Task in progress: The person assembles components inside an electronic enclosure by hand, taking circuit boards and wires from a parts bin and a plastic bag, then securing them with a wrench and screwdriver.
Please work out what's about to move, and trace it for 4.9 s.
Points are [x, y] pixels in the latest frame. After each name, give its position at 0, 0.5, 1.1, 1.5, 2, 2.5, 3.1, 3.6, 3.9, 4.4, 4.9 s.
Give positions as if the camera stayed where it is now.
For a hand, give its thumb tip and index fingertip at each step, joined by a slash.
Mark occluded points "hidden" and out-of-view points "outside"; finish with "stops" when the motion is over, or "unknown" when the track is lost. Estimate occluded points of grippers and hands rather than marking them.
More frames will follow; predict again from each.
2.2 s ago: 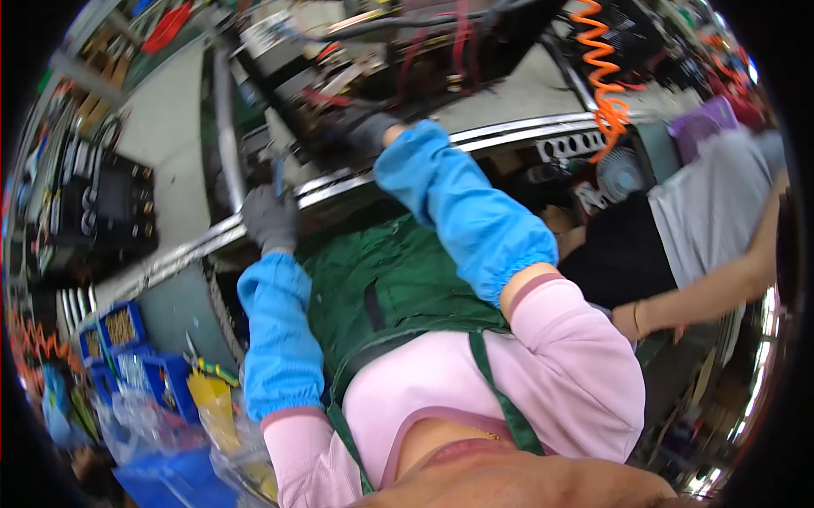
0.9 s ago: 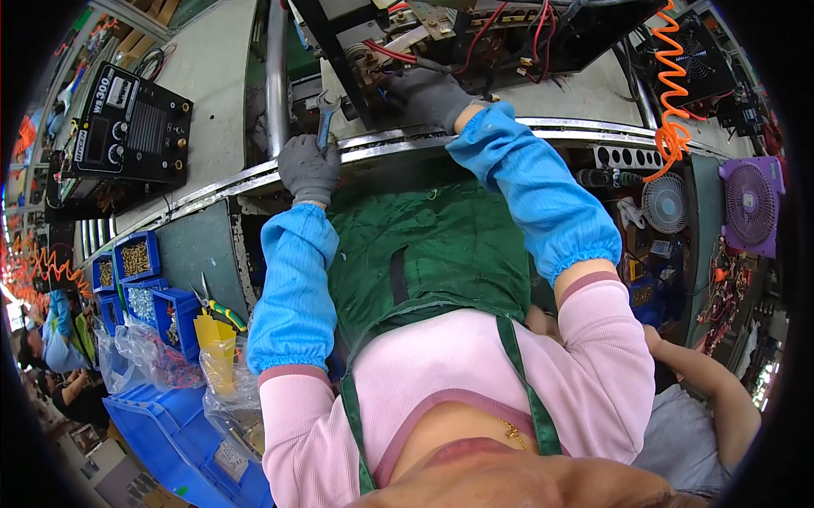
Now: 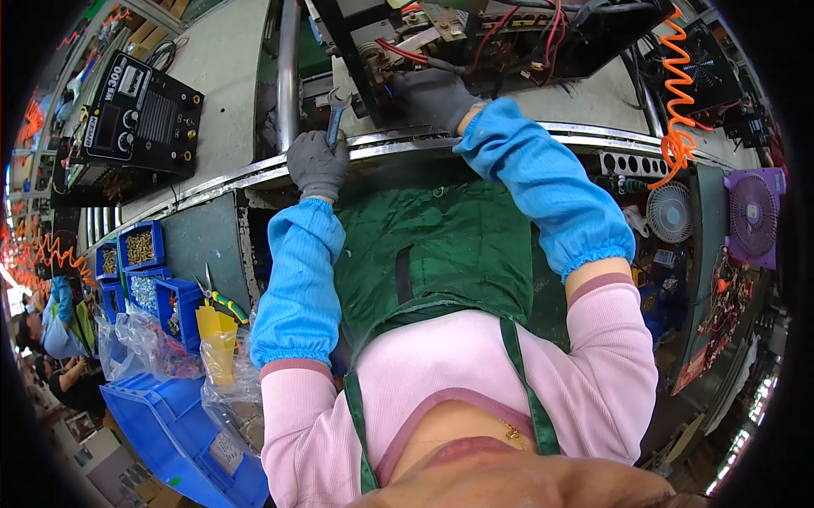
silver combination wrench: [334, 124] [336, 123] [329, 123] [350, 125] [352, 119] [353, 116] [356, 116] [349, 124] [349, 124] [348, 128] [342, 123]
left hand: [341, 140]/[328, 145] [343, 138]/[331, 143] [335, 136]/[326, 146] [352, 138]/[339, 142] [352, 134]/[342, 137] [355, 132]/[344, 133] [356, 133]/[345, 136] [354, 140]/[340, 141] stops
right hand: [400, 99]/[397, 89] [401, 100]/[401, 85] [400, 97]/[391, 81] [410, 95]/[414, 85] [407, 87]/[412, 76] [413, 92]/[415, 79] [411, 87]/[414, 77] [412, 93]/[418, 83] [404, 96]/[411, 83] [405, 93]/[413, 88] [401, 105]/[389, 88]

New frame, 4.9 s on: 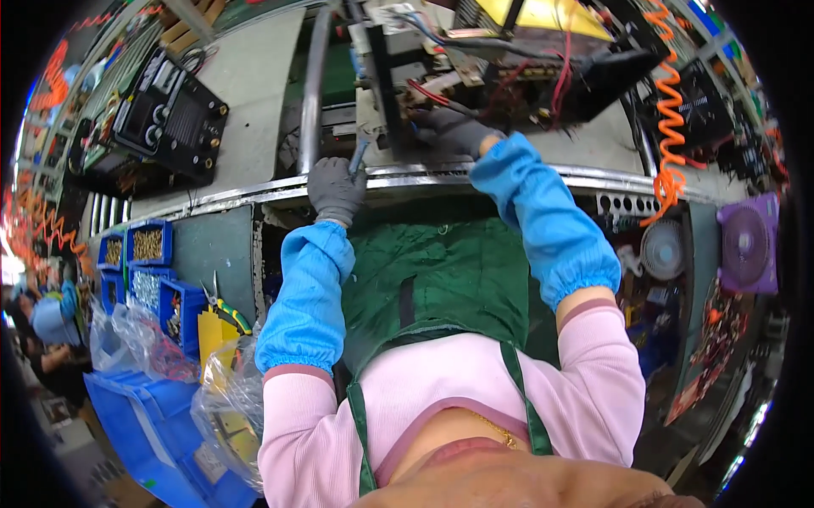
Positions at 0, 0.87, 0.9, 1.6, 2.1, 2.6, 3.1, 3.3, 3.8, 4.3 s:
silver combination wrench: [357, 156] [340, 163] [340, 162] [339, 165] [357, 158] [360, 153] [268, 171] [265, 192] [330, 171] [339, 162]
left hand: [363, 172]/[350, 175] [350, 170]/[336, 175] [350, 170]/[336, 175] [349, 172]/[336, 179] [355, 174]/[347, 177] [364, 169]/[352, 169] [298, 170]/[316, 175] [255, 241]/[259, 224] [123, 345]/[120, 343] [97, 333]/[97, 337]
right hand: [415, 144]/[405, 128] [410, 136]/[402, 125] [409, 136]/[400, 126] [405, 139]/[400, 126] [411, 153]/[403, 134] [420, 137]/[420, 117] [320, 244]/[303, 214] [296, 226]/[296, 227] [347, 205]/[348, 206] [353, 195]/[352, 196]

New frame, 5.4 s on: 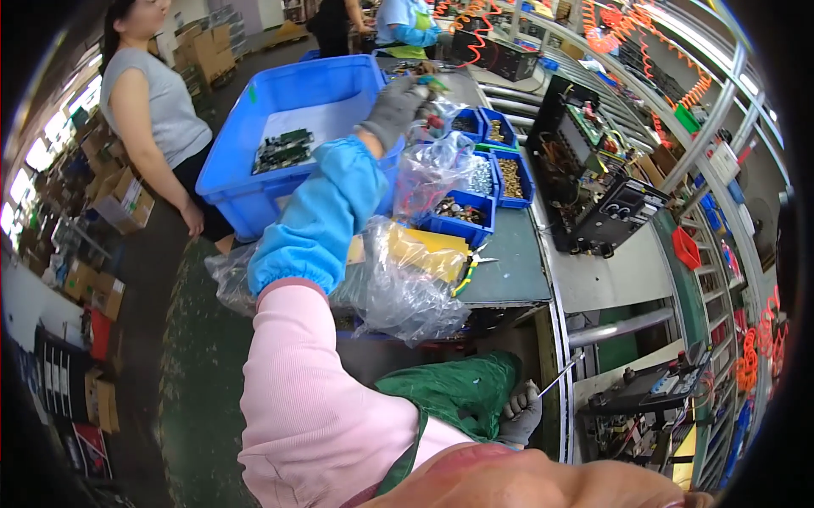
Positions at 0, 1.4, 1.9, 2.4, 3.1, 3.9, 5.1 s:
silver combination wrench: [555, 380] [545, 403] [534, 385] [547, 398] stops
small green circuit board: [430, 86] [418, 85] [327, 45] [413, 88] [379, 38] hidden hidden
left hand: [424, 90]/[432, 89] [418, 80]/[414, 77] [372, 76]/[366, 76] [383, 72]/[383, 73] [381, 47]/[379, 43] [527, 350]/[536, 336] [522, 424]/[539, 404]
right hand: [533, 387]/[528, 383] [525, 404]/[521, 399] [520, 396]/[517, 392] [525, 399]/[522, 394] [524, 400]/[522, 394] [526, 403]/[522, 397] [531, 408]/[519, 398]

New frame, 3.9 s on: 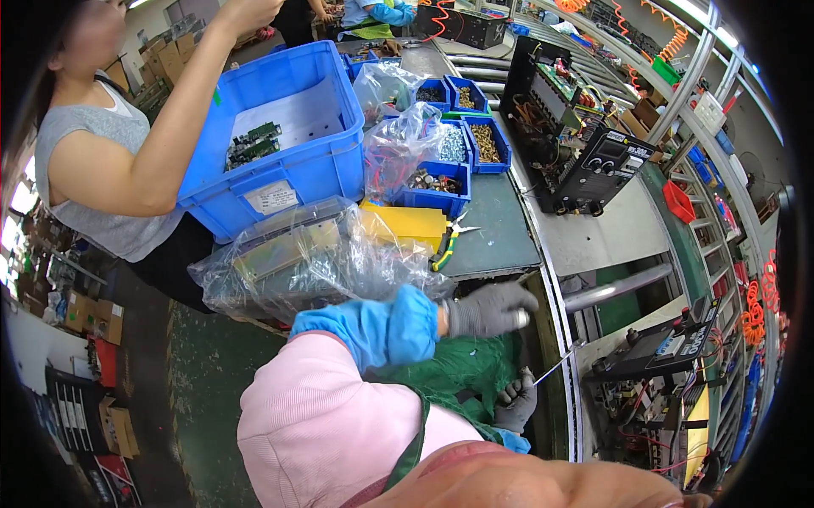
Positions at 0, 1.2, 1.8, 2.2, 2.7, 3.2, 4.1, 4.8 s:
silver combination wrench: [551, 370] [551, 375] [550, 374] [550, 373] [550, 374] [549, 377] [536, 358] [538, 351]
left hand: [523, 320]/[532, 304] [527, 398]/[543, 376] [526, 387]/[537, 380] [528, 386]/[536, 380] [526, 386]/[532, 378] [524, 391]/[531, 380] [494, 192]/[494, 175] [392, 106]/[383, 102]
right hand: [530, 375]/[525, 370] [535, 380]/[522, 371] [529, 381]/[520, 380] [532, 381]/[520, 378] [529, 381]/[519, 380] [523, 385]/[515, 382] [518, 383]/[507, 385] [516, 382]/[506, 384]

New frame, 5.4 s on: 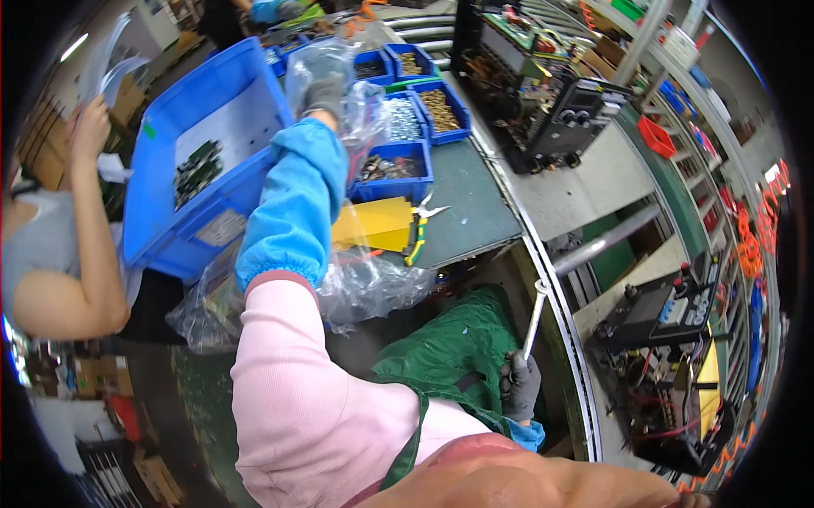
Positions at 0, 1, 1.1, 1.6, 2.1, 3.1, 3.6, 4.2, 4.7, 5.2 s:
silver combination wrench: [533, 325] [478, 209] [471, 202] stops
clear plastic bag of small circuit boards: [319, 74] [116, 102] stops
left hand: [354, 84]/[348, 83] [459, 259]/[478, 236] [451, 252]/[466, 229] [566, 336]/[588, 306] [583, 359]/[607, 314] stops
right hand: [522, 354]/[512, 357] [480, 272]/[486, 254] [495, 291]/[501, 275] [604, 356]/[617, 349] [589, 360]/[616, 349] [605, 358]/[615, 354] [603, 357]/[615, 351] [598, 358]/[613, 350] [594, 365]/[610, 353] [604, 357]/[614, 351]

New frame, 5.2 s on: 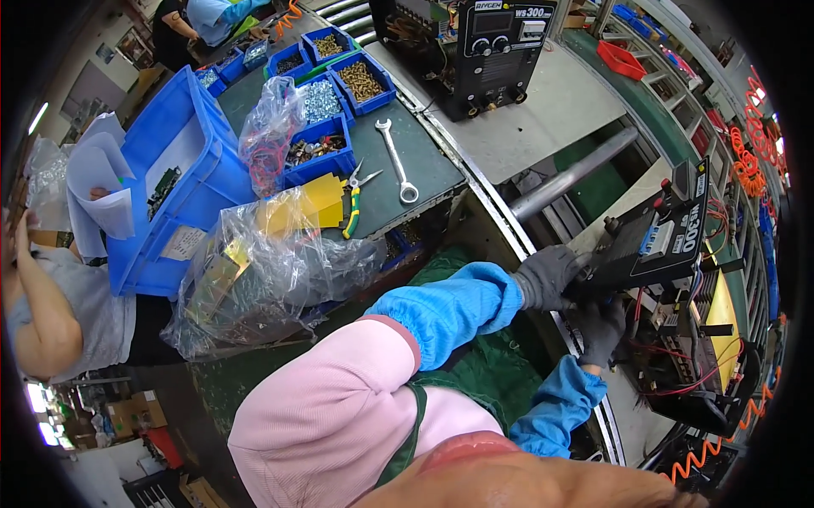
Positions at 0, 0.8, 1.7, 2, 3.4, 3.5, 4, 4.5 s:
right hand: [594, 301]/[605, 293] [602, 316]/[609, 306] [585, 327]/[580, 324] [583, 328]/[580, 326] [510, 342]/[517, 335] [487, 345]/[496, 337] [493, 347]/[492, 345] [482, 349]/[483, 346]

